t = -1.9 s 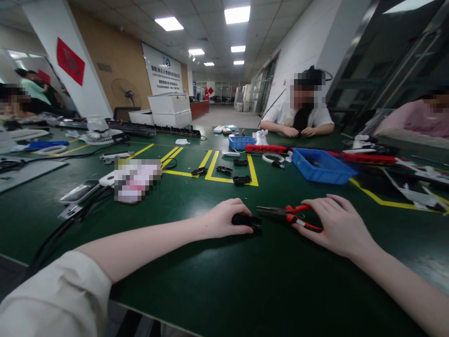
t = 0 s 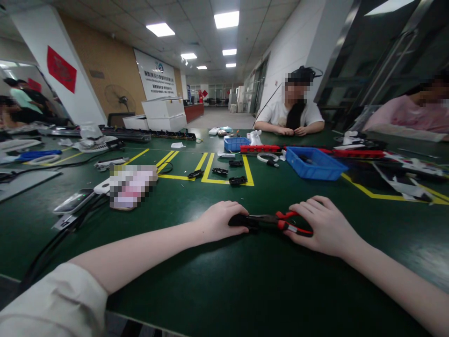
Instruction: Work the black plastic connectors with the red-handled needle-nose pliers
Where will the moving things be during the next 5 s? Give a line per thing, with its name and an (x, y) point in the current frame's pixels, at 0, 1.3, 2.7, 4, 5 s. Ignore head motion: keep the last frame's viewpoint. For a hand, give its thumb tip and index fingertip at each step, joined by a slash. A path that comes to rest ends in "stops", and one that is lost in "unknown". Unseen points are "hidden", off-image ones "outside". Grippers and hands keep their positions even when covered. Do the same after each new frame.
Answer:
left hand: (246, 232)/(247, 218) (247, 232)/(250, 220) (245, 232)/(252, 220) (243, 226)/(254, 218) (249, 236)/(256, 215)

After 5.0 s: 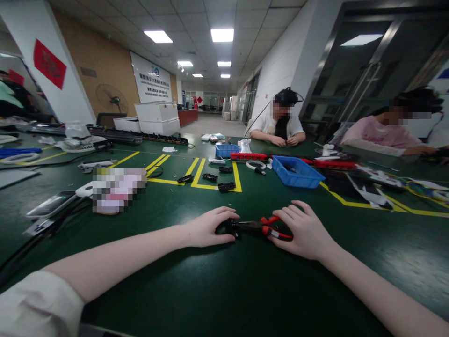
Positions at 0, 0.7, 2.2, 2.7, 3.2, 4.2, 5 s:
red-handled needle-nose pliers: (265, 227) (267, 227) (275, 221) (271, 220) (270, 223) (264, 226) (265, 226)
right hand: (271, 233)/(270, 217) (272, 233)/(272, 218) (278, 226)/(278, 209) (274, 227)/(274, 210) (272, 229)/(271, 211) (269, 232)/(268, 215) (268, 235)/(267, 219)

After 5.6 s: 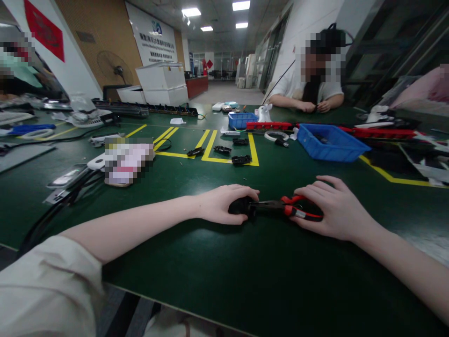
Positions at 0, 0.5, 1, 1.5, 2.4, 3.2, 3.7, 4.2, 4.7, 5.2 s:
left hand: (244, 219)/(260, 204) (248, 221)/(261, 207) (250, 222)/(259, 202) (250, 222)/(260, 208) (251, 222)/(260, 206) (251, 223)/(258, 203) (252, 221)/(258, 200) (251, 214)/(254, 201) stops

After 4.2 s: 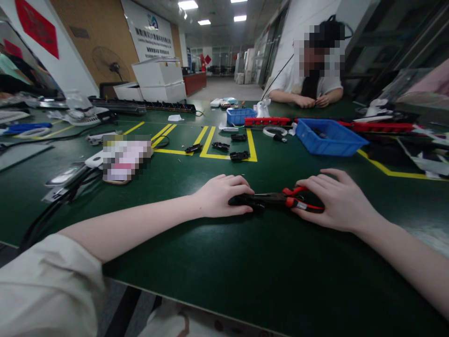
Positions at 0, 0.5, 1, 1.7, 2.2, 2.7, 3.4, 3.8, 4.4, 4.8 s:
right hand: (294, 206)/(292, 188) (293, 206)/(292, 191) (290, 207)/(291, 193) (293, 205)/(295, 194) (294, 207)/(295, 194) (296, 205)/(296, 190) (298, 207)/(296, 191) (299, 206)/(303, 189) (299, 206)/(297, 191) (302, 207)/(304, 191)

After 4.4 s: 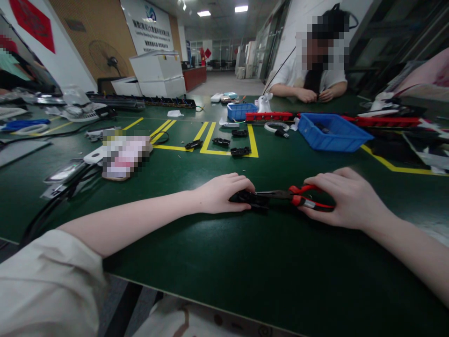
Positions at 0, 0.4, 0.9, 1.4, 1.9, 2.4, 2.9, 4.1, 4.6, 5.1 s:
left hand: (248, 207)/(252, 196) (249, 208)/(254, 198) (250, 208)/(253, 199) (249, 208)/(257, 191) (245, 197)/(256, 192) (251, 204)/(258, 194) (251, 214)/(259, 195) (244, 208)/(258, 190) (245, 198)/(250, 198) (240, 198)/(239, 200)

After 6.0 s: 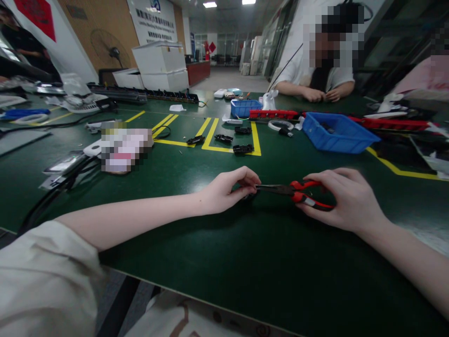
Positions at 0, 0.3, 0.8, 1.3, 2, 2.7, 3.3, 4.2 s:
red-handled needle-nose pliers: (297, 192) (294, 193) (292, 195) stops
left hand: (252, 189)/(258, 185) (252, 187)/(261, 186) (250, 191)/(262, 189) (245, 199)/(251, 197) (251, 200)/(246, 197) (246, 195)/(251, 196) stops
right hand: (299, 200)/(299, 180) (297, 200)/(295, 179) (294, 204)/(295, 188) stops

